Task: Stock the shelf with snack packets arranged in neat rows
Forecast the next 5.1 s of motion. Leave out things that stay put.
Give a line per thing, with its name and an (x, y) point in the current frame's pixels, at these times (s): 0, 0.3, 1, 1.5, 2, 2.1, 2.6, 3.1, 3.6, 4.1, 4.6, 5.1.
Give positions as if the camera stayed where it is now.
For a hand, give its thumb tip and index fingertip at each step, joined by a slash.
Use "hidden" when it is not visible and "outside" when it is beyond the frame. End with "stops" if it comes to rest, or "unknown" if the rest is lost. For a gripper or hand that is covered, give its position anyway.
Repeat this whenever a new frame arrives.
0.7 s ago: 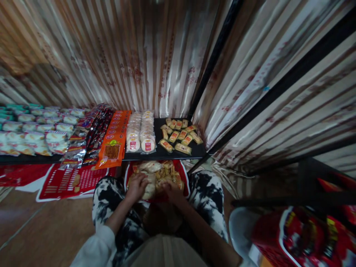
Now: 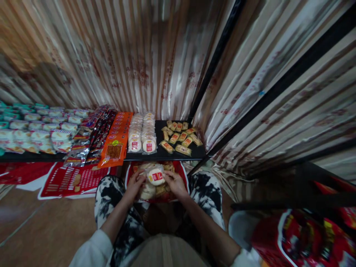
round white rice cracker packet: (156, 176) (153, 170) (148, 163) (135, 151) (135, 149) (136, 148) stops
round white rice cracker packet: hidden hidden hidden hidden hidden hidden hidden hidden (150, 175) (153, 179) (151, 177) (154, 165)
left hand: (147, 175)/(146, 171) (150, 174)/(148, 173) (142, 160)/(140, 151) (136, 160)/(136, 150) (135, 158)/(137, 152) (135, 158)/(138, 151) (134, 156)/(137, 149) (146, 175)/(150, 169) (143, 172)/(147, 171) (143, 178)/(146, 178) (142, 181)/(144, 181) (143, 170)/(141, 169)

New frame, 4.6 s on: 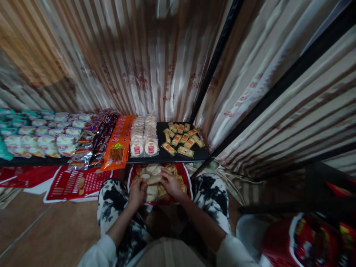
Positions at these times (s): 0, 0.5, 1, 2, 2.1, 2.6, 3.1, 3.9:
round white rice cracker packet: (154, 179) (157, 168) (152, 171) (153, 151) (152, 150) (152, 147) stops
left hand: (145, 184)/(146, 184) (145, 173)/(144, 172) (149, 173)/(149, 170) (145, 160)/(145, 150) (145, 160)/(144, 150) (145, 161)/(145, 153) (150, 175)/(154, 173) (145, 179)/(151, 176)
right hand: (162, 180)/(157, 176) (164, 166)/(162, 168) (160, 174)/(161, 168) (157, 151)/(158, 150) (157, 151)/(158, 149) (156, 149)/(159, 143) (160, 169)/(156, 166) (163, 172)/(160, 167)

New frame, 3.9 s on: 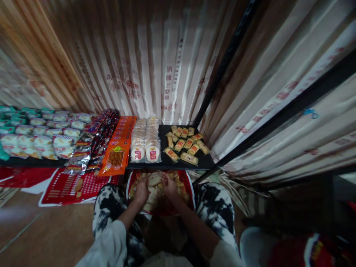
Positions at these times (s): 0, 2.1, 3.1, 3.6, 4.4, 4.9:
round white rice cracker packet: (155, 180) (138, 159) (139, 154) stops
right hand: (164, 180)/(161, 174) (144, 163)/(144, 161) (154, 159)/(152, 154) (154, 162)/(151, 155) (160, 193)/(157, 186) (159, 194)/(155, 187)

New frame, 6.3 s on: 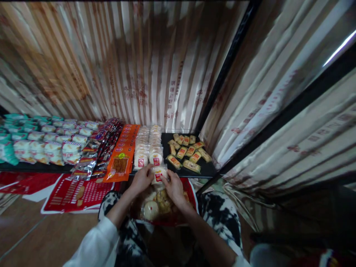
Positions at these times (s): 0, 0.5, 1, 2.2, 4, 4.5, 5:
round white rice cracker packet: (159, 174) (158, 164) stops
round white rice cracker packet: hidden hidden hidden (151, 208) (158, 190) (152, 189) (143, 169)
left hand: (152, 174)/(154, 166) (150, 169)/(150, 158) (148, 171)/(147, 162) (144, 210)/(143, 202) (153, 194)/(149, 188) (148, 189)/(148, 179) (144, 173)/(138, 163)
right hand: (163, 176)/(164, 172) (161, 165)/(163, 161) (158, 169)/(154, 163) (158, 207)/(154, 202) unknown

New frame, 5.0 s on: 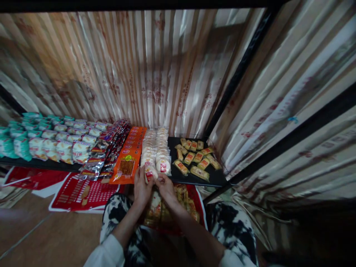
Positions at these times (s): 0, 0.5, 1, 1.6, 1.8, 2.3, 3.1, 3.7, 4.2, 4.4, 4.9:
round white rice cracker packet: (150, 173) (148, 168) (148, 165) stops
round white rice cracker packet: (156, 200) (156, 200) (155, 198) (155, 197) (155, 197) (154, 202) (161, 195) (162, 198) (166, 174) (165, 172) (163, 169)
left hand: (151, 177)/(145, 167) (149, 173)/(148, 164) (149, 170)/(148, 160) (151, 181)/(155, 174) (148, 197)/(151, 190) (149, 201)/(150, 196) (154, 199)/(153, 199) (158, 198)/(159, 195) (160, 176)/(157, 164) (160, 174)/(159, 163) (160, 177)/(163, 171)
right hand: (155, 179)/(155, 177) (162, 173)/(160, 166) (164, 172)/(162, 164) (165, 188)/(160, 182) (160, 203)/(154, 198) (156, 211)/(154, 200) (166, 194)/(163, 193) (168, 197)/(168, 188) (171, 176)/(170, 173) (169, 175)/(170, 173) (168, 171)/(170, 170)

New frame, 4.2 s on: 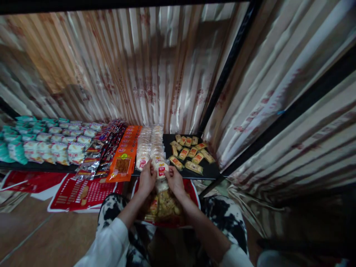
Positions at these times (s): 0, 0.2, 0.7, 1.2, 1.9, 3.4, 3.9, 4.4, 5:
round white rice cracker packet: (162, 186) (162, 186) (162, 186) (162, 186) (161, 186) (163, 197) (151, 186) (143, 167) (145, 166)
left hand: (155, 171)/(152, 160) (155, 170)/(154, 159) (155, 173)/(158, 167) (153, 179)/(158, 173) (154, 200)/(160, 194) (153, 198)/(152, 195) (148, 185)/(147, 180) unknown
right hand: (165, 171)/(166, 169) (164, 170)/(165, 169) (163, 167)/(165, 166) (166, 169)/(167, 165) (167, 187)/(166, 186) (169, 202)/(167, 203) (160, 191)/(163, 186) (149, 171)/(149, 168) (159, 171)/(158, 161)

